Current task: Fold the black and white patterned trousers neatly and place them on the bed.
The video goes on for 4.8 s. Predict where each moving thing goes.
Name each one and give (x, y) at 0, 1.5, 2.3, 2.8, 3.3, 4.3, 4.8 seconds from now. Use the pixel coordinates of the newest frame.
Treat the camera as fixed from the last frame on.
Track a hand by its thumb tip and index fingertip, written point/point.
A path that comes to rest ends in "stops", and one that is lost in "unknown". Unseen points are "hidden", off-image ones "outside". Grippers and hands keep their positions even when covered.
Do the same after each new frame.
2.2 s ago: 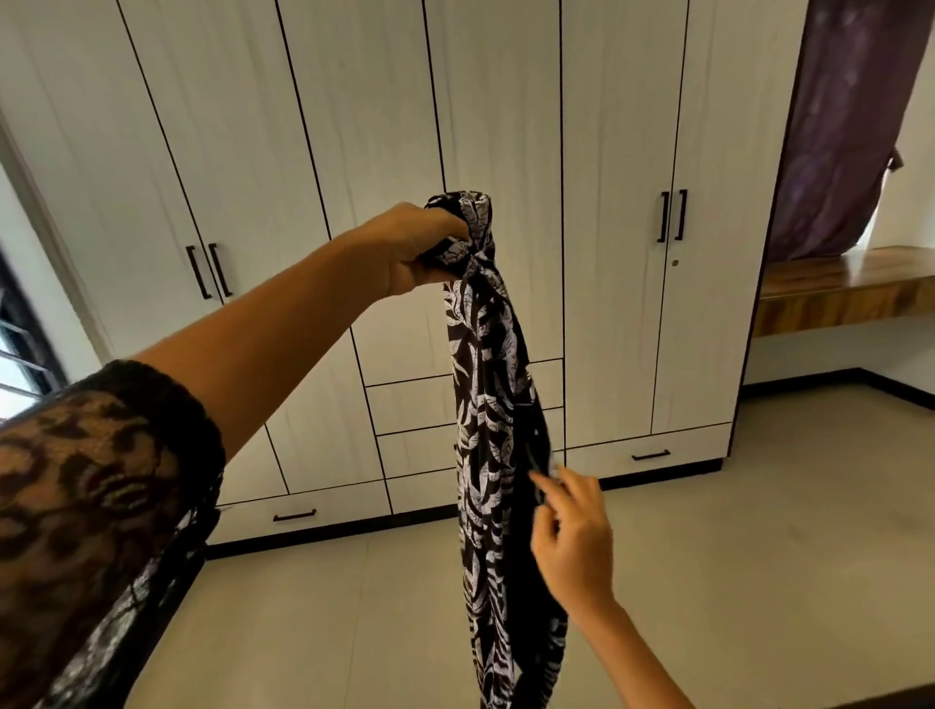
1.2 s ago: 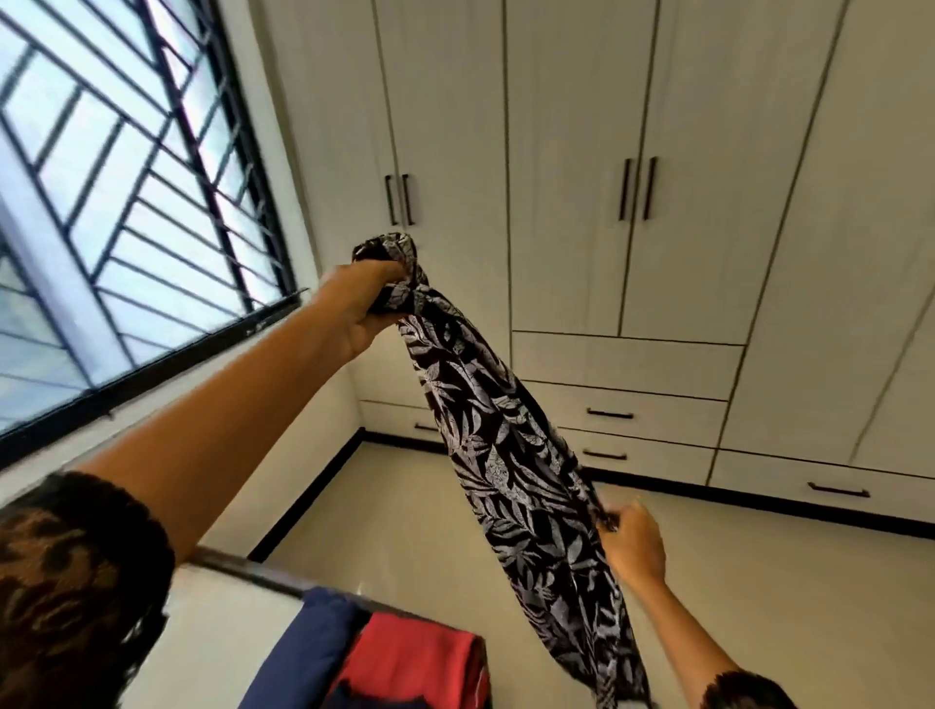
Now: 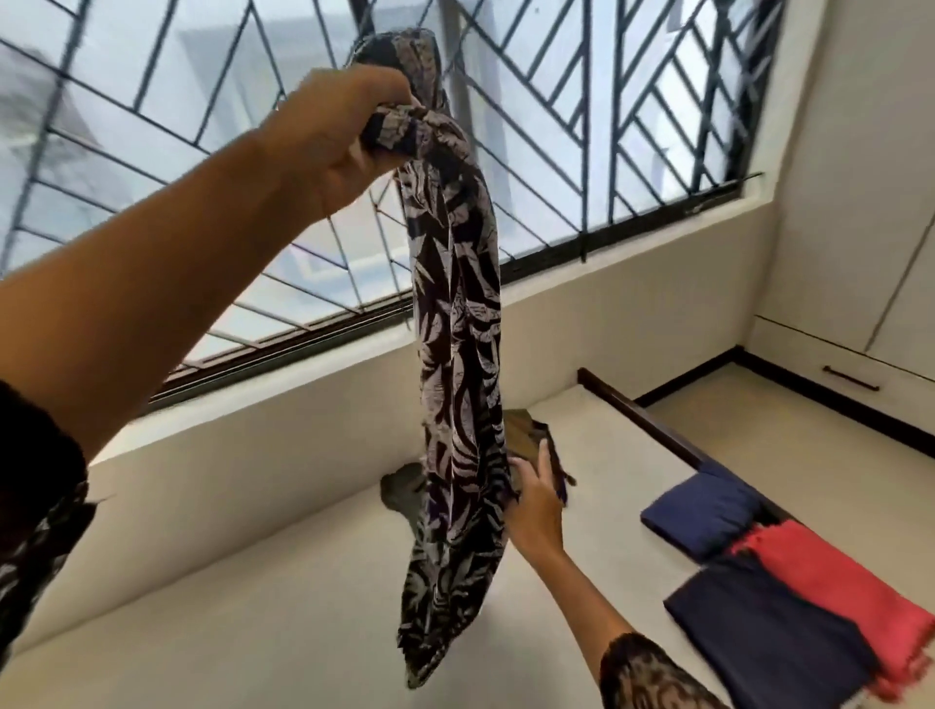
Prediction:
black and white leaf-patterned trousers: (457, 373) (463, 500) (457, 667) (464, 670) (485, 646) (582, 594) (562, 584)
left hand: (412, 102)/(414, 94) (336, 533)/(333, 508) outside outside (549, 638)/(534, 607) (639, 521)/(639, 506) (677, 540)/(666, 511)
right hand: (502, 486)/(504, 455) (589, 518)/(587, 513) outside/(540, 699) (560, 708)/(550, 706) (629, 554)/(640, 553) (645, 517)/(638, 500) (676, 517)/(671, 520)

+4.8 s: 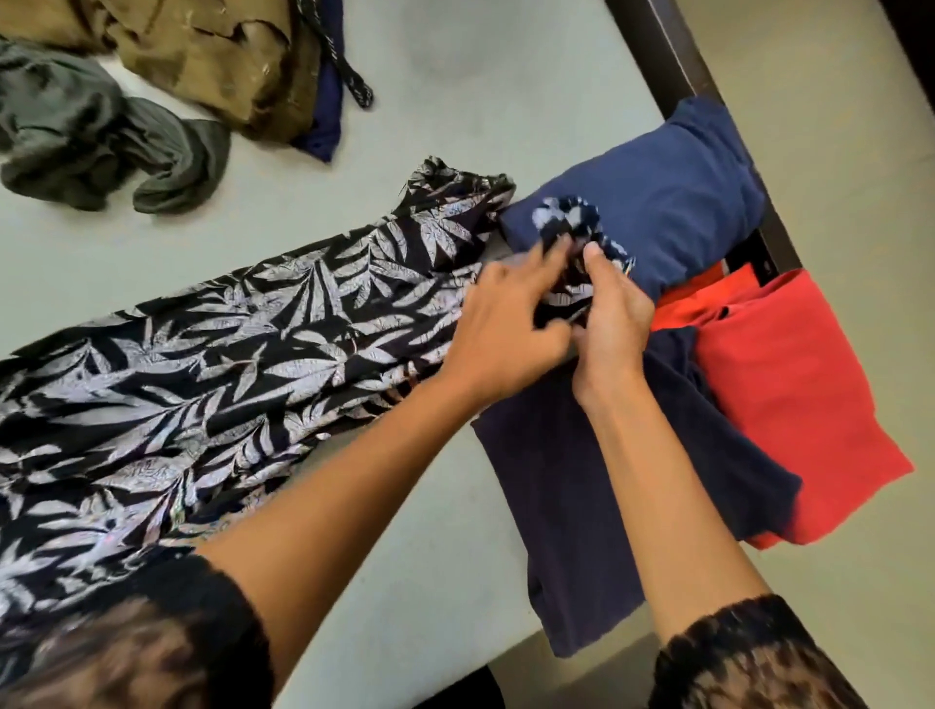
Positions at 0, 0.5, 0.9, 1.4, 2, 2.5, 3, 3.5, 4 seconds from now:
black and white leaf-patterned trousers: (219, 402) (276, 407) (209, 334) (194, 342) (321, 396) (220, 445) outside outside (16, 535)
left hand: (560, 320)/(566, 229) (417, 225)/(413, 156) (475, 253)/(461, 230) (470, 272)/(460, 201) (495, 200)/(476, 164) (443, 379)/(392, 321) unknown
right hand: (582, 248)/(568, 248) (524, 243)/(548, 186) (544, 301)/(571, 230) (527, 240)/(499, 223) (558, 226)/(586, 223) (537, 217)/(568, 215) (29, 459)/(71, 390) (218, 480)/(234, 399) (319, 393)/(355, 342)

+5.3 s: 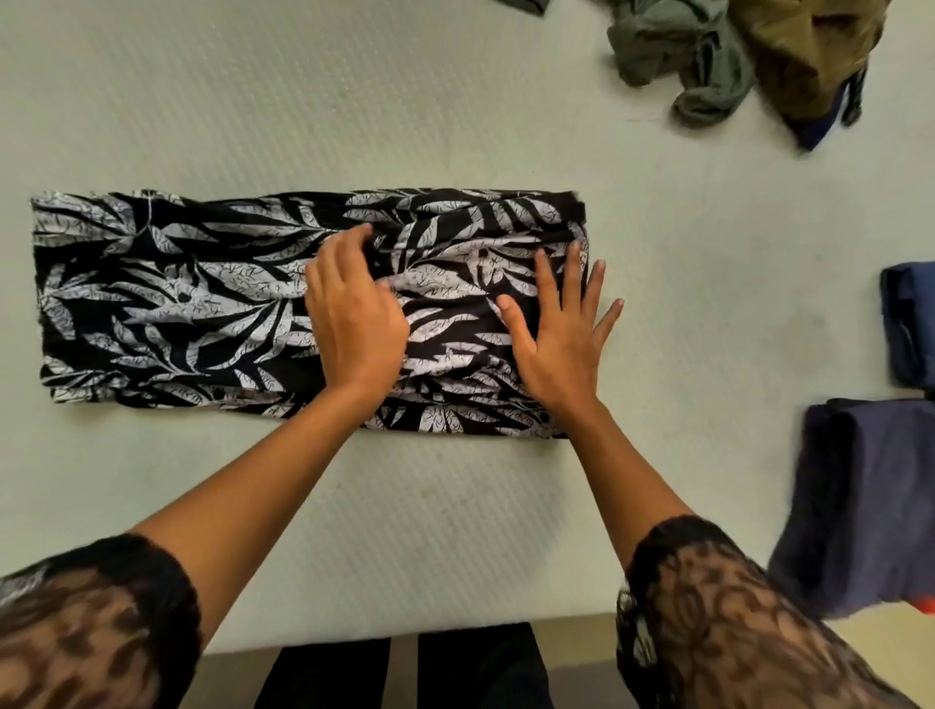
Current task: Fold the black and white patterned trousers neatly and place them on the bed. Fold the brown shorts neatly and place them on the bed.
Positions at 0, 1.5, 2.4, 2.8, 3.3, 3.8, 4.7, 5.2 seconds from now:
black and white leaf-patterned trousers: (299, 307) (329, 302) (172, 271) (190, 292) (295, 282) (928, 301) (869, 295) (868, 301)
left hand: (376, 274)/(360, 219) (441, 356)/(417, 289) (116, 319)/(84, 249) (124, 288)/(61, 299) (235, 241)/(163, 210) (898, 243)/(873, 189) (860, 309)/(886, 264) (741, 132)/(798, 16)
right hand: (505, 296)/(541, 249) (537, 323)/(596, 287) (181, 343)/(220, 248) (249, 320)/(290, 256) (371, 301)/(400, 193) (882, 350)/outside (777, 348)/(853, 305) (800, 96)/outside

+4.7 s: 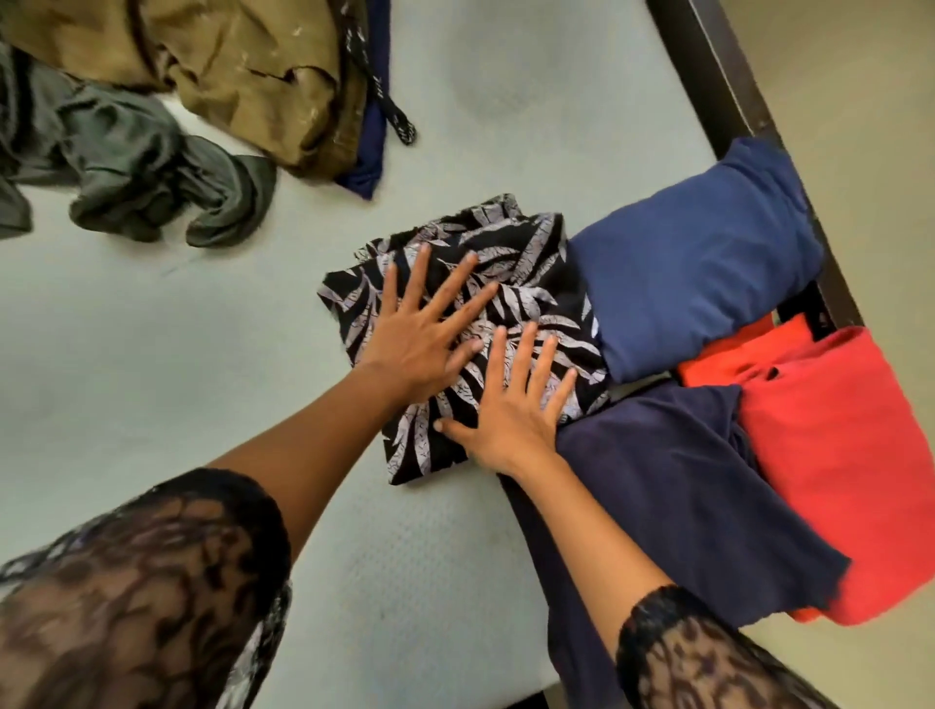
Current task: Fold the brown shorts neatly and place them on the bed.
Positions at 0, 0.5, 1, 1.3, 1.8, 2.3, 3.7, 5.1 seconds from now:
black and white leaf-patterned trousers: (475, 329) (463, 343) stops
brown shorts: (241, 66) (241, 66) outside outside hidden hidden hidden hidden
left hand: (487, 341)/(494, 278) (273, 225)/(230, 105) (287, 245)/(183, 124) (57, 137)/(98, 125) unknown
right hand: (434, 415)/(506, 324) (290, 171)/(220, 64) (240, 184)/(231, 190) outside unknown

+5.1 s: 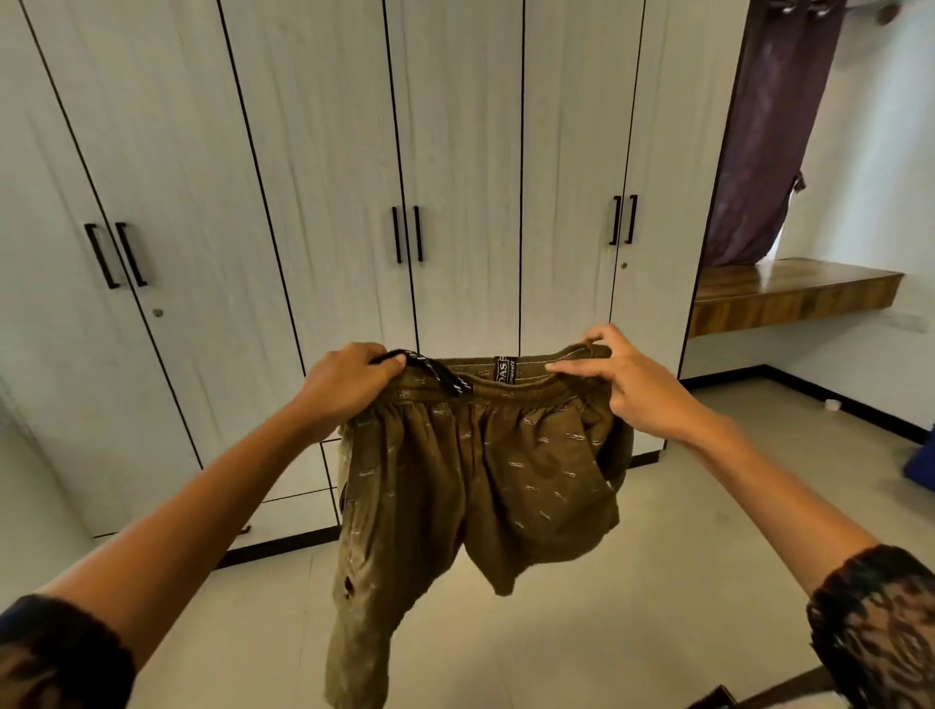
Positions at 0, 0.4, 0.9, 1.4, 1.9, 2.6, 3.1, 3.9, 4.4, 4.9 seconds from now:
brown shorts: (467, 475) (476, 494) (517, 464) (508, 495) (532, 459) (501, 483) (483, 414) (340, 583) outside hidden
left hand: (408, 349)/(403, 374) (445, 373)/(400, 349) (388, 379)/(394, 358) (439, 350)/(451, 354) (557, 388)/(522, 305) (557, 318)/(503, 267) (545, 266)/(476, 219) (170, 597)/(185, 526) unknown
right hand: (594, 384)/(549, 369) (604, 372)/(582, 366) (666, 309)/(644, 266) (578, 327)/(572, 334) (541, 348)/(552, 319) (566, 464)/(589, 408) (557, 462)/(556, 436) (479, 494)/(466, 462) outside outside

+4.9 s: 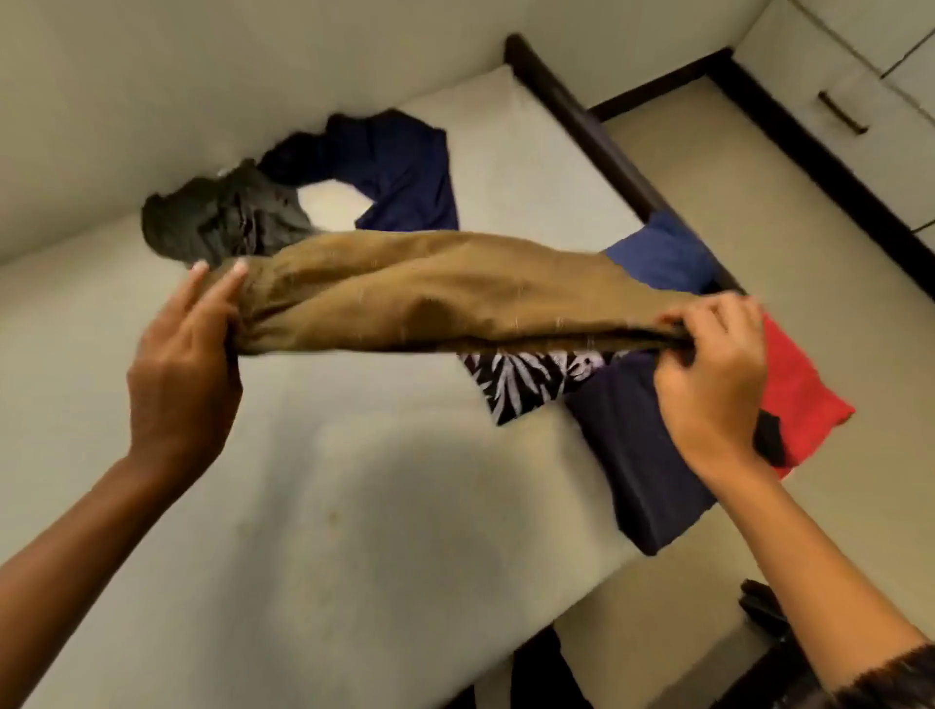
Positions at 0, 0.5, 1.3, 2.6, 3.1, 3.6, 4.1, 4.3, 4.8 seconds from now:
brown shorts: (446, 292) (416, 468) (398, 457) (347, 469) (352, 478) (356, 481) (278, 506) (276, 500) (287, 511)
left hand: (225, 317)/(223, 265) (295, 620)/(300, 542) (415, 521)/(399, 532) (334, 522)/(319, 492) (403, 493)/(384, 454) (384, 494)/(346, 445) (203, 518)/(198, 496) (246, 507)/(220, 480) (256, 542)/(264, 562)
right hand: (690, 347)/(666, 319) (565, 542)/(551, 516) (461, 397)/(466, 382) (342, 482)/(345, 453) (366, 439)/(363, 387) (405, 480)/(449, 428) (241, 594)/(238, 510) (281, 546)/(256, 527) (263, 444)/(288, 448)

